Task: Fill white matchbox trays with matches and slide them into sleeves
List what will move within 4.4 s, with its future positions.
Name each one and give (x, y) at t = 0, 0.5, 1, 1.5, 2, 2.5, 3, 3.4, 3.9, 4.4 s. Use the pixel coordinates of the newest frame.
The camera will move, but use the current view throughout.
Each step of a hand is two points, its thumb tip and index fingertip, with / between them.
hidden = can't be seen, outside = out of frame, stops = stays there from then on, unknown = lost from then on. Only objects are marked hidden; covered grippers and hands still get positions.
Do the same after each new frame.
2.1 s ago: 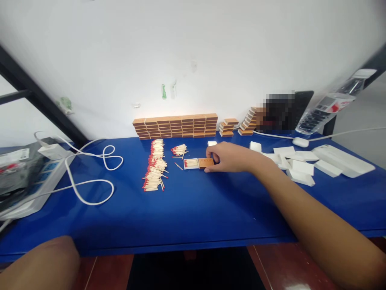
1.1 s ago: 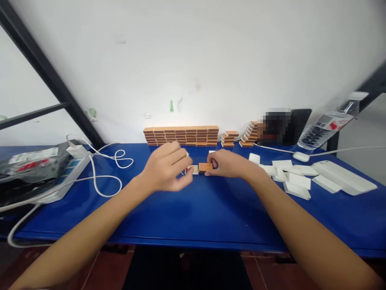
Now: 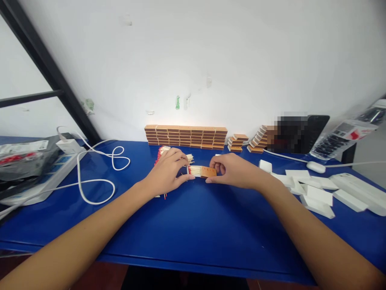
white tray filled with matches: (195, 171) (193, 165) (190, 162) (188, 177) (188, 166) (190, 167) (192, 169) (190, 164) (191, 161) hidden
orange matchbox sleeve: (209, 172) (203, 165) (197, 161) (192, 172) (193, 164) (194, 165) (196, 167) (197, 164) (197, 162) (235, 147)
short stack of orange matchboxes: (237, 143) (237, 143) (237, 143) (237, 143) (237, 143) (238, 141) (245, 141) stops
left hand: (195, 177)/(191, 168) (196, 175)/(191, 163) (195, 174)/(189, 160) (198, 192)/(196, 157) (195, 172)/(189, 161) (196, 174)/(191, 163) (198, 176)/(192, 165) (197, 172)/(195, 159) (197, 169)/(195, 157) (193, 166)/(194, 155)
right hand: (207, 181)/(213, 173) (201, 172)/(204, 162) (199, 170)/(196, 157) (199, 176)/(188, 165) (207, 164)/(202, 152) (228, 146)/(246, 137) (238, 144)/(251, 137) (215, 153)/(215, 152) (198, 172)/(198, 160) (237, 152)/(239, 145)

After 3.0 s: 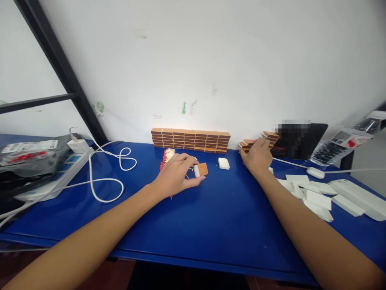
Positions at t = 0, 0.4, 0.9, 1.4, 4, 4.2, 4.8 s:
orange matchbox sleeve: (203, 169) (203, 166) (204, 165) (238, 151) (231, 150) stops
white matchbox tray: (224, 164) (224, 164) (224, 164) (224, 164) (218, 164) (215, 164) (212, 165)
left hand: (203, 178)/(198, 167) (203, 174)/(200, 161) (202, 172)/(201, 160) (198, 168)/(200, 158) unknown
right hand: (240, 149)/(253, 142) (219, 157)/(219, 155) (204, 174)/(203, 163) (240, 156)/(241, 150) (215, 167)/(217, 164) (212, 169)/(214, 164) (209, 169)/(210, 165)

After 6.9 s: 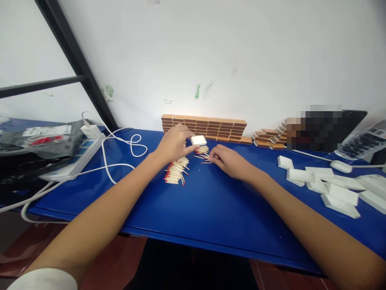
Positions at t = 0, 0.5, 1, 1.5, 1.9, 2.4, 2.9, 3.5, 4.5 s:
white matchbox tray: (198, 140) (199, 143) (204, 150) (211, 157) (201, 144) (202, 144) (201, 146) (202, 149) (204, 148)
red-tipped match: (206, 163) (204, 163) (213, 154) hidden hidden hidden hidden hidden hidden
left hand: (197, 146)/(194, 140) (198, 147)/(195, 141) (203, 158)/(201, 150) (212, 164)/(211, 154) (201, 149)/(198, 142) (201, 150)/(197, 144) (204, 151)/(197, 146) (201, 155)/(200, 146) (202, 155)/(201, 145)
right hand: (210, 158)/(211, 161) (205, 162)/(208, 165) (217, 153)/(218, 156) (217, 155)/(216, 158) (217, 158)/(219, 157) (218, 160)/(220, 164) (217, 162)/(218, 165) (218, 161)/(218, 164) (218, 158)/(218, 158)

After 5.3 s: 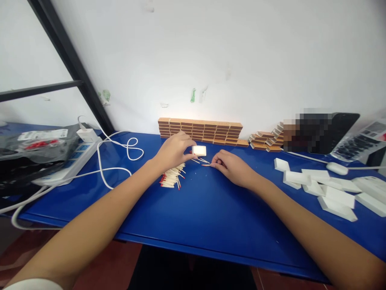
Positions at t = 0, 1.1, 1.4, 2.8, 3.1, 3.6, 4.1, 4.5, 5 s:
white matchbox tray: (199, 151) (208, 158) (207, 158) (206, 158) (207, 159) (199, 149) (195, 146) stops
left hand: (197, 157)/(195, 149) (207, 167)/(206, 154) (208, 168)/(207, 155) (203, 165)/(203, 154) (205, 167)/(206, 154) (197, 155)/(195, 146) (194, 152)/(191, 144) stops
right hand: (213, 163)/(214, 166) (215, 159)/(215, 161) (212, 160)/(213, 161) (213, 154)/(213, 156) (213, 158)/(213, 158) (210, 157)/(209, 158) (204, 160)/(205, 162) (205, 158)/(206, 157) (204, 159)/(205, 161)

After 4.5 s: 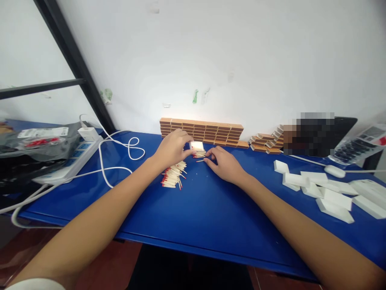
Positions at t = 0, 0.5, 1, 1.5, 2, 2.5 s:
white matchbox tray: (197, 146) (196, 146) (198, 151) (208, 158) (199, 148) (200, 152)
red-tipped match: (200, 161) (200, 160) (208, 159) (208, 156) hidden hidden
left hand: (195, 152)/(192, 144) (194, 152)/(192, 144) (197, 157)/(193, 149) (207, 166)/(205, 155) (196, 154)/(194, 146) (199, 159)/(196, 150)
right hand: (206, 159)/(207, 158) (205, 159)/(205, 162) (216, 158)/(217, 161) (215, 156)/(214, 158) (203, 165)/(204, 165) (213, 161)/(214, 164)

